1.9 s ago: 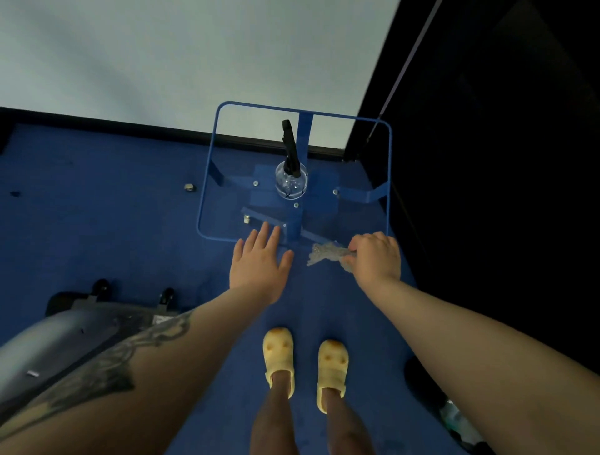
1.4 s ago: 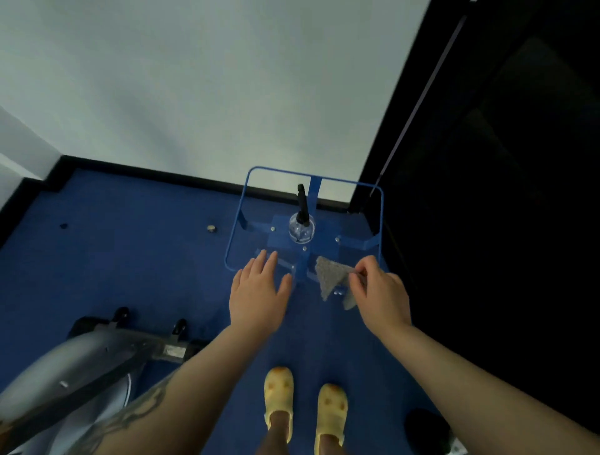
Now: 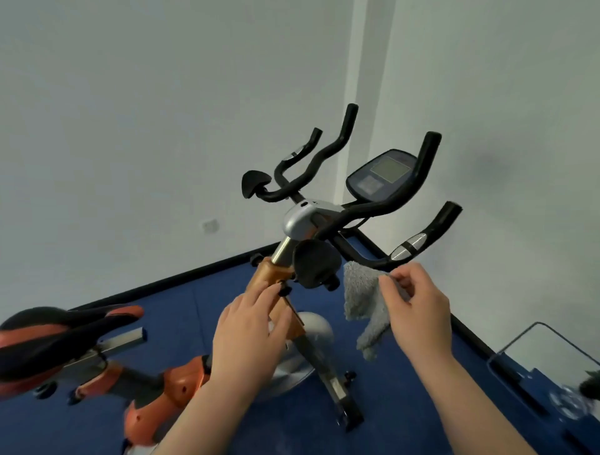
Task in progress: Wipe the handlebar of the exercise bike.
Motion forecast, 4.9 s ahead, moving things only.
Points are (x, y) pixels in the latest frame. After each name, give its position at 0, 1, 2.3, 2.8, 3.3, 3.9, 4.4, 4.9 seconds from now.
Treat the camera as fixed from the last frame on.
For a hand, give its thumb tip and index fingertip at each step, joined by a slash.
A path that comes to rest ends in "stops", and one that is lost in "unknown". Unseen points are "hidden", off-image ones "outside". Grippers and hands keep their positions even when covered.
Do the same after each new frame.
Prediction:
gray cleaning rag: (367, 302) (305, 252) (304, 254) (300, 256) (313, 262) (323, 247) (323, 255) (320, 259)
left hand: (285, 306)/(284, 285) (293, 252)/(301, 240) (290, 248)/(303, 241) (291, 248)/(300, 239) (302, 245)/(309, 235) (305, 243)/(313, 241) (305, 243)/(314, 239) (305, 246)/(314, 236)
right hand: (383, 276)/(387, 283) (308, 260)/(310, 254) (293, 275)/(301, 273) (299, 267)/(305, 264) (317, 252)/(320, 252) (326, 240)/(331, 236) (330, 254)/(336, 247) (328, 263)/(339, 255)

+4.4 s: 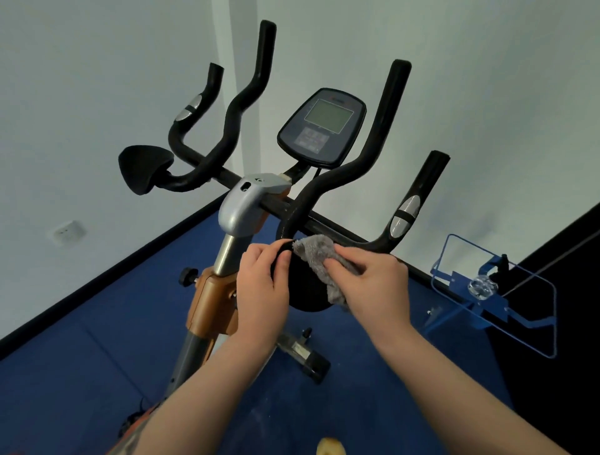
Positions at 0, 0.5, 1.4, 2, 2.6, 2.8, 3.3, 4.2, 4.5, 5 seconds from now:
gray cleaning rag: (323, 263) (329, 273) (334, 239) (335, 242) (322, 233) (346, 248) (390, 218) (420, 143) (407, 158) (435, 148)
left hand: (285, 250)/(292, 240) (286, 254)/(292, 236) (322, 237)/(321, 236) (322, 237)/(321, 235) (320, 237)/(319, 235) (335, 227)/(334, 221) (359, 209)/(360, 216) (362, 210)/(357, 227) stops
right hand: (329, 257)/(330, 243) (334, 271)/(343, 255) (333, 233)/(333, 230) (339, 235)/(336, 232) (326, 223)/(329, 227) (357, 252)/(349, 237) (402, 202)/(389, 202) (433, 135)/(426, 147) (412, 153)/(413, 155) (461, 148)/(436, 152)

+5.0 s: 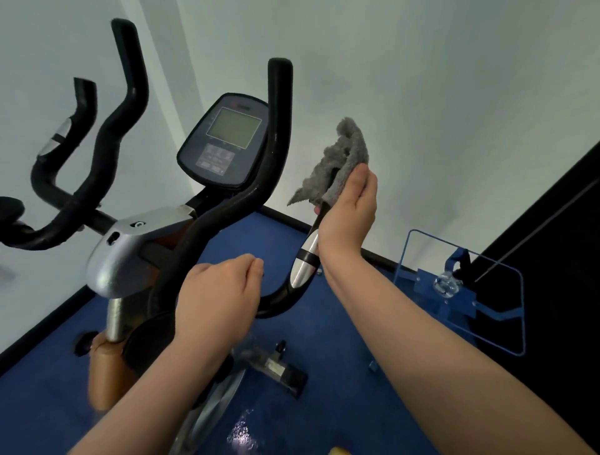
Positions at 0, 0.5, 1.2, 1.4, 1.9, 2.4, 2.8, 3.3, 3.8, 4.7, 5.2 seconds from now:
gray cleaning rag: (336, 167) (330, 201) (280, 281) (254, 290) (231, 292) (221, 287) (282, 241) (212, 244) (173, 255) (185, 231) (248, 167)
left hand: (255, 257)/(255, 279) (252, 256)/(255, 277) (175, 284)/(190, 287) (166, 284)/(181, 285) (161, 285)/(179, 287) (160, 284)/(178, 287) (158, 286)/(179, 290) (142, 298)/(151, 295) (113, 321)/(148, 314) (151, 290)/(158, 274) (189, 227)/(194, 215)
right hand: (364, 165)/(340, 171) (342, 194)/(329, 198) (290, 310)/(269, 277) (261, 329)/(277, 297) (220, 312)/(240, 289) (212, 306)/(221, 272) (267, 258)/(286, 257) (205, 205)/(211, 216) (178, 246)/(170, 240) (189, 231)/(187, 227) (242, 151)/(246, 152)

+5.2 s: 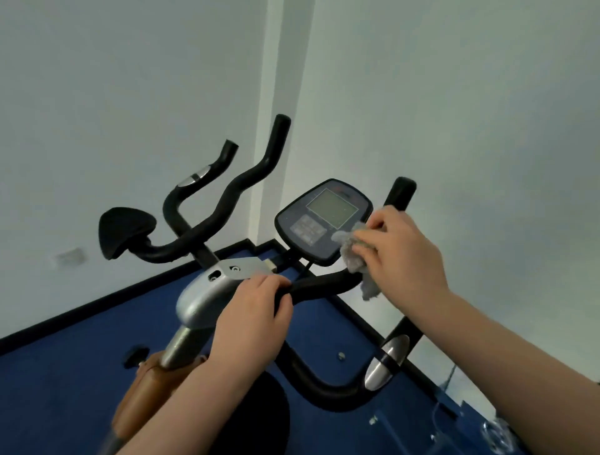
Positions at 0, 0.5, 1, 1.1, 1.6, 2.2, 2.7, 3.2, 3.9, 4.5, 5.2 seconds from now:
gray cleaning rag: (355, 255) (338, 287) (331, 302) (364, 281) (325, 293) (398, 179) (402, 227) (383, 288) (361, 269) (337, 274) (237, 324)
left hand: (289, 290)/(293, 279) (293, 281)/(301, 274) (288, 282)/(299, 275) (282, 282)/(296, 277) (272, 267)/(285, 272) (320, 273)/(327, 268) (314, 275)/(323, 268) (315, 275)/(325, 268) (300, 276)/(310, 268) (229, 326)/(246, 317) (204, 334)/(231, 346)
right hand: (356, 241)/(357, 241) (344, 266)/(343, 264) (331, 273)/(332, 266) (364, 248)/(365, 247) (327, 256)/(329, 251) (401, 172)/(395, 169) (420, 192)/(414, 217) (393, 248)/(386, 267) (352, 235)/(367, 253) (332, 243)/(331, 253) (239, 326)/(228, 323)

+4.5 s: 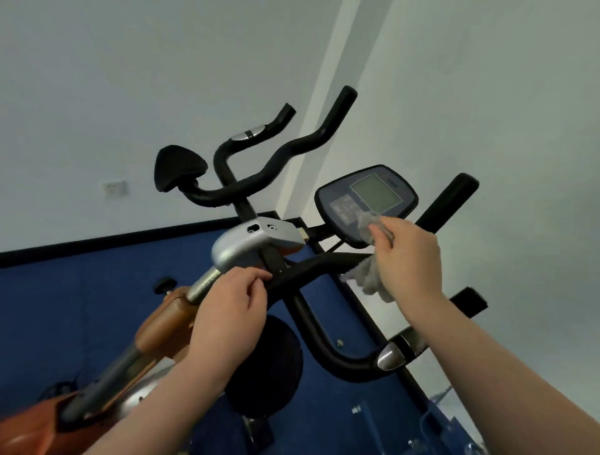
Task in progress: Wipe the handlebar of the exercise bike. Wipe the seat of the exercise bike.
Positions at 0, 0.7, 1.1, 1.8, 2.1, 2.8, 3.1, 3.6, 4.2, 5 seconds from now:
gray cleaning rag: (369, 255) (266, 277) (268, 252) (263, 258) (258, 249) outside hidden hidden hidden hidden
left hand: (258, 277)/(274, 273) (235, 277)/(255, 296) (238, 276)/(258, 293) (245, 277)/(253, 297) (251, 280)/(252, 304) outside unknown
right hand: (373, 223)/(368, 234) (269, 278)/(258, 273) (271, 254)/(272, 250) (263, 265)/(262, 259) (252, 246)/(256, 241) outside unknown

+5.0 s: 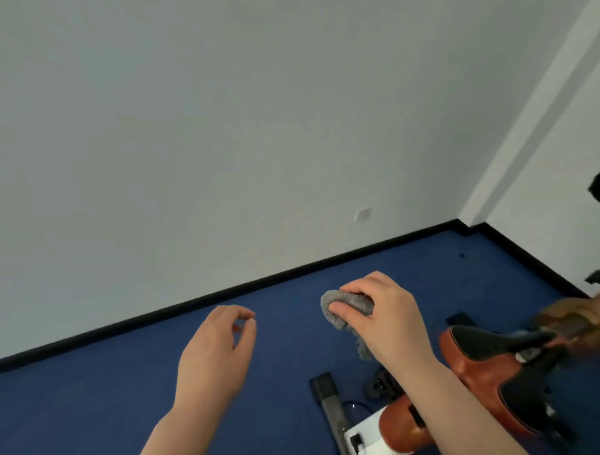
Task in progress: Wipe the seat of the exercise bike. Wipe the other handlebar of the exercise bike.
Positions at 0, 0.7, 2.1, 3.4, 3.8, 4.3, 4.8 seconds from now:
gray cleaning rag: (344, 309) (404, 196) outside outside outside outside outside
left hand: (251, 320)/(257, 318) (344, 173)/(345, 179) (568, 166)/(569, 171) outside outside outside outside
right hand: (332, 306)/(340, 299) (399, 197)/(403, 194) outside outside outside outside outside

